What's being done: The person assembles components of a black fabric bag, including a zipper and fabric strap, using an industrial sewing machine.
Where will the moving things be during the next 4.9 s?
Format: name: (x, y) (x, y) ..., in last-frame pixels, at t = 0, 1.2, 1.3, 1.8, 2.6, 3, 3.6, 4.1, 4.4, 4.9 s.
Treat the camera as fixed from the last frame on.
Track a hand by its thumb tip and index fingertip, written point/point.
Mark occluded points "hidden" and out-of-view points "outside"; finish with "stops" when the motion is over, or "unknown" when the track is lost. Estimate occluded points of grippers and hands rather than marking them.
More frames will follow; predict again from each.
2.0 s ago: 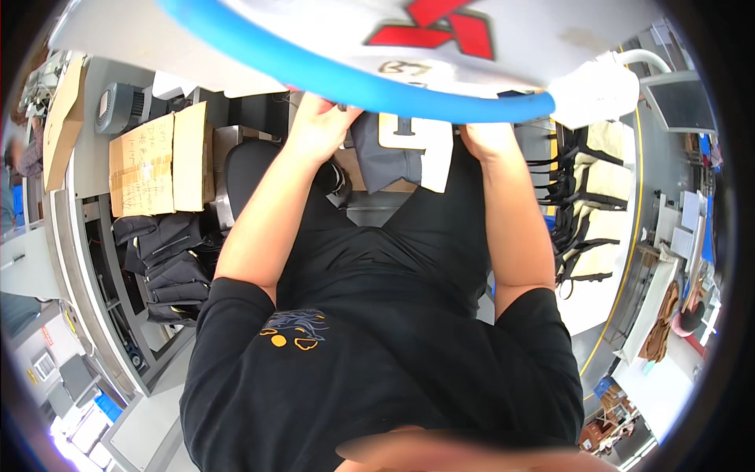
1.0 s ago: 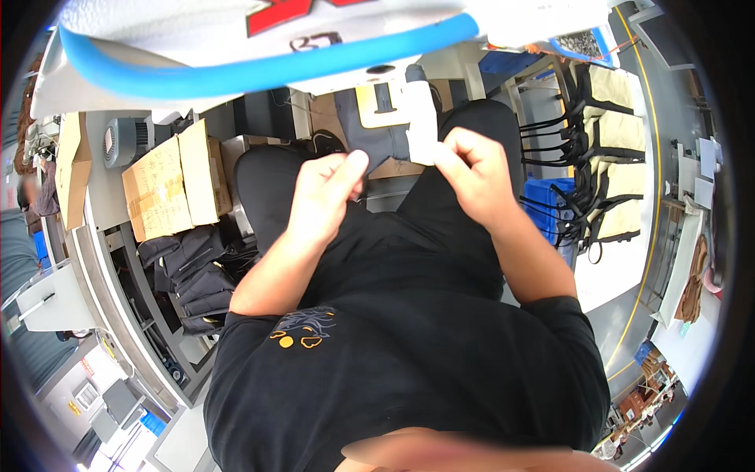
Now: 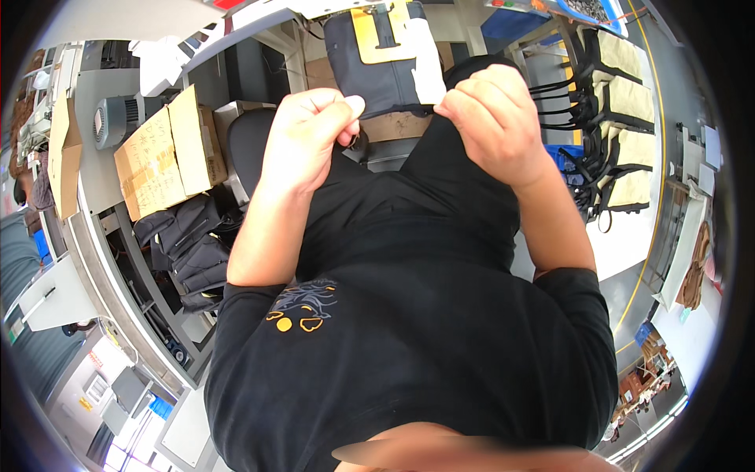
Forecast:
black fabric bag with cream lining: (383, 65) (384, 69) (384, 70) (385, 67) (390, 73) (390, 79) (390, 80) (399, 88) (406, 94) (390, 100)
left hand: (357, 98)/(346, 124) (374, 103)/(358, 129) (379, 100)/(363, 129) (373, 82)/(342, 120) (323, 8)/(333, 7) (320, 15)/(328, 6) (330, 21)/(333, 15) (330, 23)/(330, 20) (316, 22)/(318, 20) (306, 53)/(312, 52)
right hand: (450, 109)/(450, 100) (405, 96)/(455, 125) (407, 100)/(454, 123) (406, 73)/(458, 99) outside/(382, 0) outside/(390, 2) outside/(390, 5) (389, 38)/(382, 35) (395, 46)/(411, 49) (385, 60)/(403, 63)

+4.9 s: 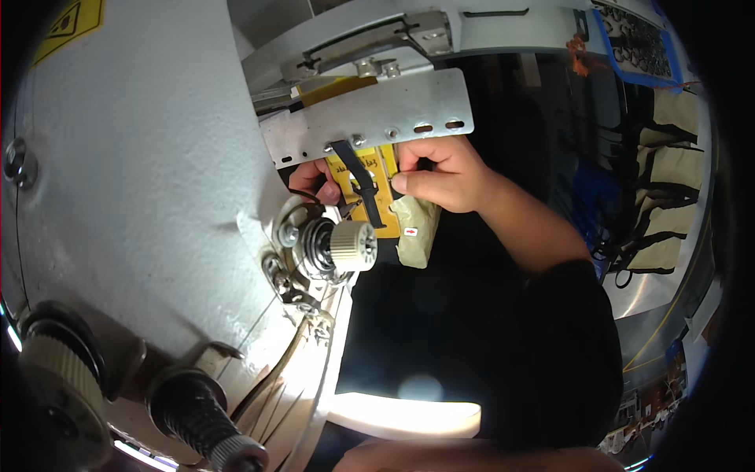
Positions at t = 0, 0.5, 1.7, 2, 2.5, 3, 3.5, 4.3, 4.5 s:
black fabric bag with cream lining: (399, 224) (402, 231) (413, 217) (423, 143) (420, 254) (385, 310) (336, 269) (282, 220) (281, 215)
left hand: (323, 176)/(332, 153) (330, 189)/(340, 159) (342, 128)/(364, 110) (373, 117)/(404, 108) (328, 258)/(363, 257) (298, 321)/(344, 288) (320, 314)/(344, 283) (356, 198)/(345, 185) (356, 195)/(342, 184)
right hand: (395, 183)/(413, 183) (399, 182)/(417, 183) (406, 139)/(415, 151) (450, 103)/(420, 111) (521, 244)/(467, 214) (400, 267)/(437, 262) (391, 264)/(361, 258) (409, 220)/(411, 206) (403, 220)/(413, 199)

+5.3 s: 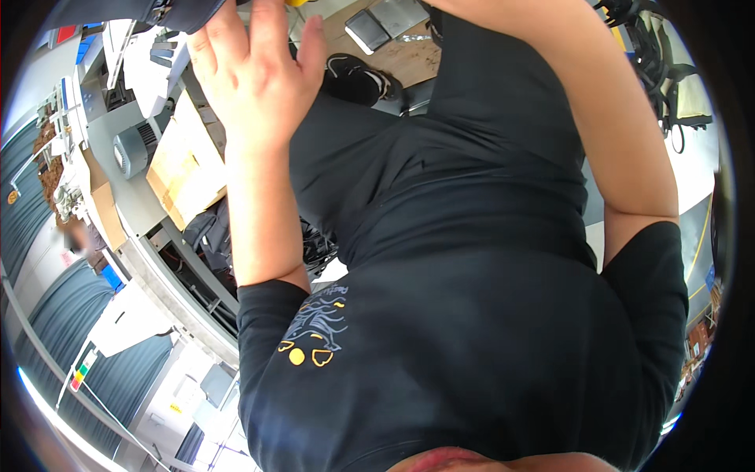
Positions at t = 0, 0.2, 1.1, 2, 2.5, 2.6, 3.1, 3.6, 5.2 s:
black fabric bag with cream lining: (147, 14) (151, 11) (149, 6) (384, 30) outside outside outside outside (355, 4)
left hand: (294, 31)/outside (294, 29)/outside (323, 25)/outside (342, 50)/(364, 25) (286, 30)/(298, 39) (289, 29)/(274, 28) (332, 44)/(320, 64) (311, 10)/(300, 27) outside
right hand: outside outside outside outside (392, 11)/outside (399, 8)/outside outside outside unknown

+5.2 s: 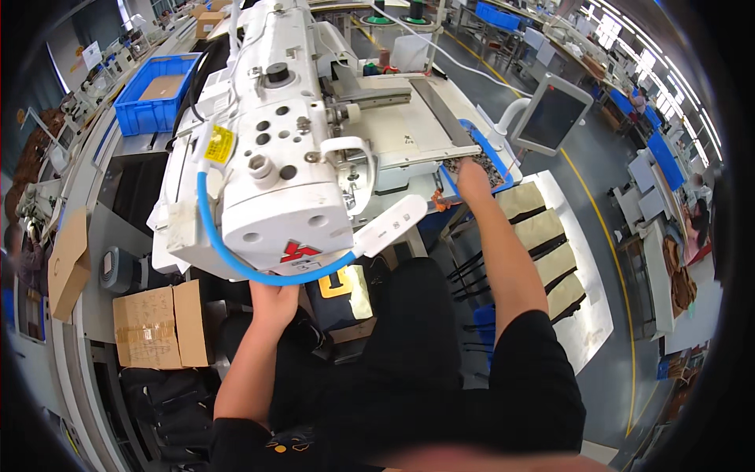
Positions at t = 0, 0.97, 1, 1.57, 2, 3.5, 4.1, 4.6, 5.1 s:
left hand: (296, 269)/(295, 251) (323, 255)/(323, 238) (324, 255)/(323, 237) (333, 256)/(328, 236) (326, 253)/(324, 247) (330, 260)/(328, 256) (335, 259)/(325, 261) (332, 261)/(328, 259) (329, 260)/(331, 251)
right hand: (458, 169)/(461, 170) (373, 231)/(367, 228) (371, 229)/(364, 225) (350, 245)/(341, 233) (350, 251)/(344, 240) (366, 279)/(348, 274) (359, 285)/(352, 277) (374, 280)/(359, 272) (358, 291)/(345, 281)

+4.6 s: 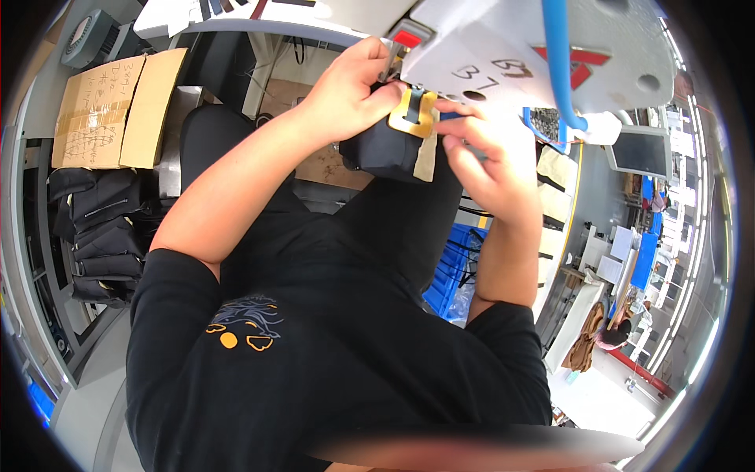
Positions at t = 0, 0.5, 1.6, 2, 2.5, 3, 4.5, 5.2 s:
black fabric bag with cream lining: (389, 144) (382, 140) (385, 146) (384, 141) (385, 124) (382, 125) (384, 139) (383, 147)
left hand: (398, 89)/(389, 85) (395, 86)/(400, 78) (390, 95)/(403, 86) (385, 91)/(399, 78) (385, 62)/(389, 66) (390, 60)/(390, 64) (383, 83)/(396, 69) (385, 89)/(388, 81)
right hand: (448, 143)/(439, 122) (419, 142)/(413, 122) (417, 144)/(414, 126) (416, 146)/(413, 123) (420, 139)/(419, 114) (416, 140)/(417, 115) (416, 132)/(428, 128) (417, 135)/(430, 133)

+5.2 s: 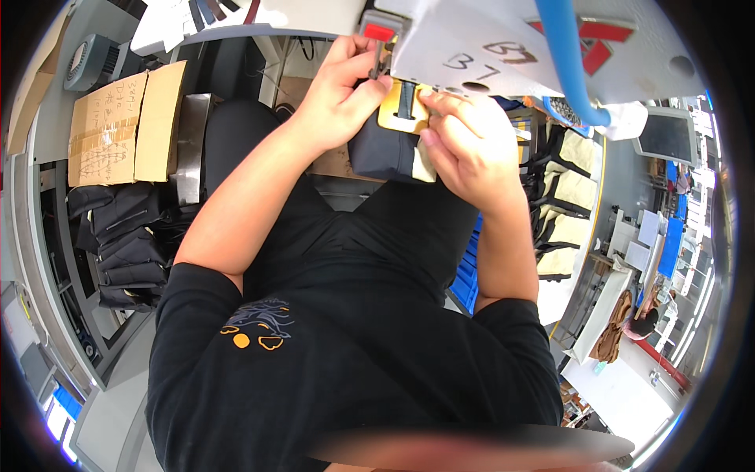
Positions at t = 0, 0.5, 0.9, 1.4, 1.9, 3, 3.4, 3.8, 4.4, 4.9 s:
black fabric bag with cream lining: (392, 144) (395, 137) (400, 124) (401, 122) (399, 137) (399, 169) (398, 143) (390, 138) (380, 218) (384, 227)
small metal D-ring: hidden hidden hidden hidden hidden (410, 106) (416, 104) (410, 98) (401, 165) hidden
thread snips on an orange cord: hidden hidden hidden hidden hidden hidden hidden (516, 99) (474, 149) (455, 147)
left hand: (389, 83)/(391, 73) (389, 79)/(396, 66) (395, 67)/(402, 59) (396, 69)/(397, 62) (396, 84)/(404, 65) (393, 222)/(378, 193) (395, 214)/(408, 182) (391, 187)/(403, 170) (384, 266)/(385, 254) (384, 278)/(386, 270)
right hand: (427, 130)/(440, 127) (431, 125)/(441, 118) (437, 108)/(447, 107) (439, 106)/(450, 112) (439, 122)/(445, 113) (433, 195)/(435, 223) (514, 78)/(524, 75) (526, 86)/(533, 81) (461, 159)/(435, 132) (447, 156)/(420, 134)

